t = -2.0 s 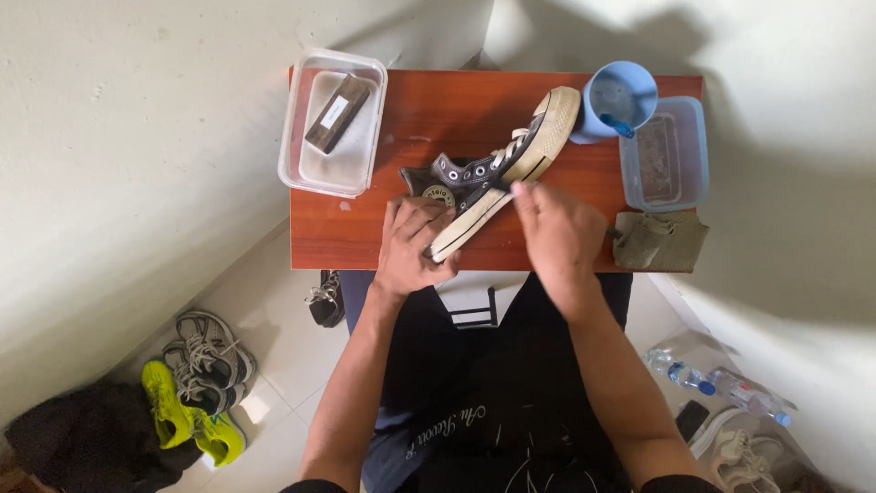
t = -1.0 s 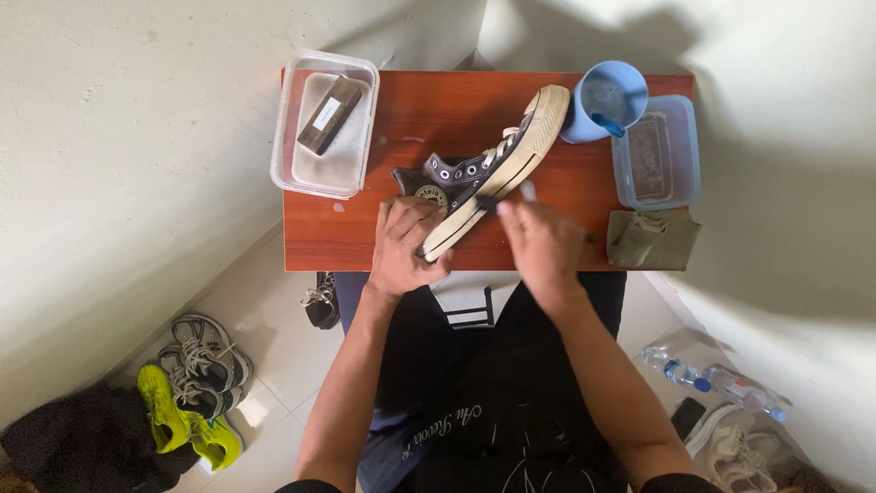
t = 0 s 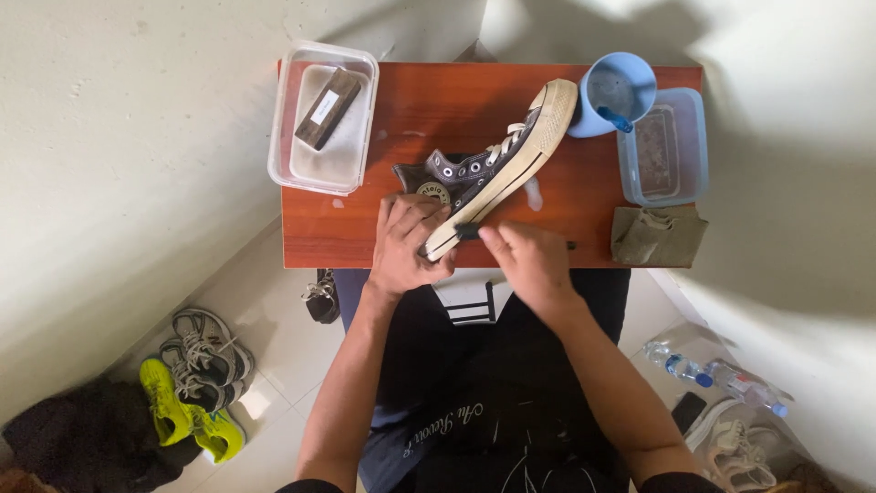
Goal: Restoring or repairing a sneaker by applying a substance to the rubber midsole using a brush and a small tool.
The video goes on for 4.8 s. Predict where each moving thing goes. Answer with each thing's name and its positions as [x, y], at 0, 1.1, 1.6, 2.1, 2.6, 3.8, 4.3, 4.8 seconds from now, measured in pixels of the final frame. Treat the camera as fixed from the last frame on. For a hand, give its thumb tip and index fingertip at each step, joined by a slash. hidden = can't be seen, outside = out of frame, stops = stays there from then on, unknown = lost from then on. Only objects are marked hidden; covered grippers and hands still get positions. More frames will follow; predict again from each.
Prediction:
black toothbrush: [515, 238] [550, 217] [551, 205] [543, 209] [532, 215] [560, 209] [542, 214] [527, 213]
right hand: [480, 234]/[514, 256] [515, 201]/[539, 228] [505, 205]/[523, 213] [494, 208]/[513, 214] [487, 212]/[502, 218] [522, 196]/[535, 207] [502, 203]/[515, 211] [483, 213]/[498, 218]

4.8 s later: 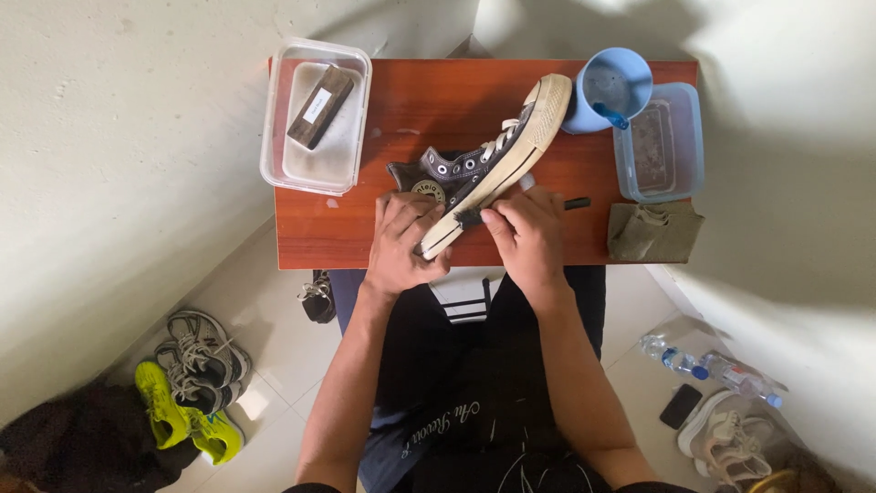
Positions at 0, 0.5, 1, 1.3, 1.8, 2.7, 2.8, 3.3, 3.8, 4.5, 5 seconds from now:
black toothbrush: [524, 210] [525, 209] [542, 205] [524, 212] [525, 209] [523, 209] [542, 204] [539, 206] [531, 207] [555, 202] [549, 205]
right hand: [480, 210]/[495, 216] [482, 211]/[496, 215] [502, 204]/[514, 208] [476, 216]/[491, 218] [475, 216]/[492, 213] [473, 213]/[489, 211] [502, 199]/[514, 201] [497, 201]/[510, 204] [488, 201]/[502, 204] [520, 191]/[529, 197] [513, 196]/[523, 203]

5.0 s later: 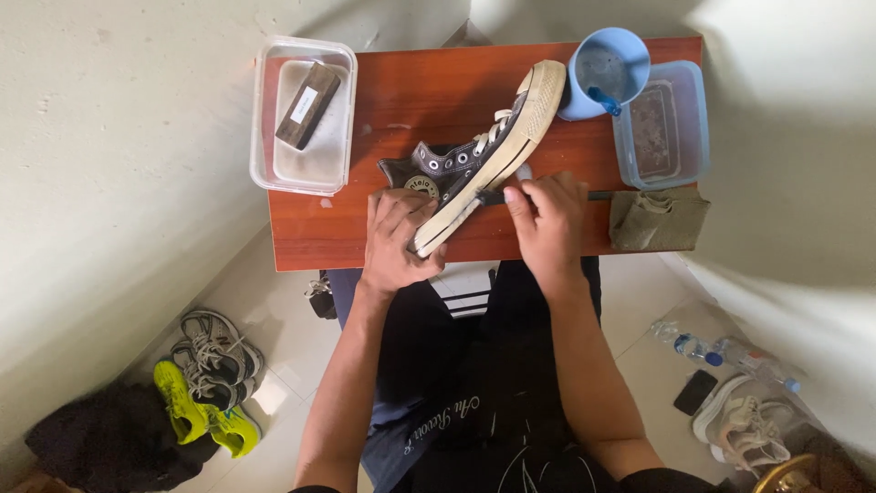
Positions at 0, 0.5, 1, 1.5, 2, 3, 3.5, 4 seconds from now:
black toothbrush: [545, 197] [538, 198] [521, 205] [518, 204] [522, 203] [551, 203] stops
right hand: [506, 189]/[518, 196] [496, 192]/[508, 196] [475, 202]/[488, 205] [474, 200]/[486, 202] [481, 191]/[491, 196] [512, 185]/[521, 192] [509, 192]/[513, 202] [513, 192]/[520, 200]

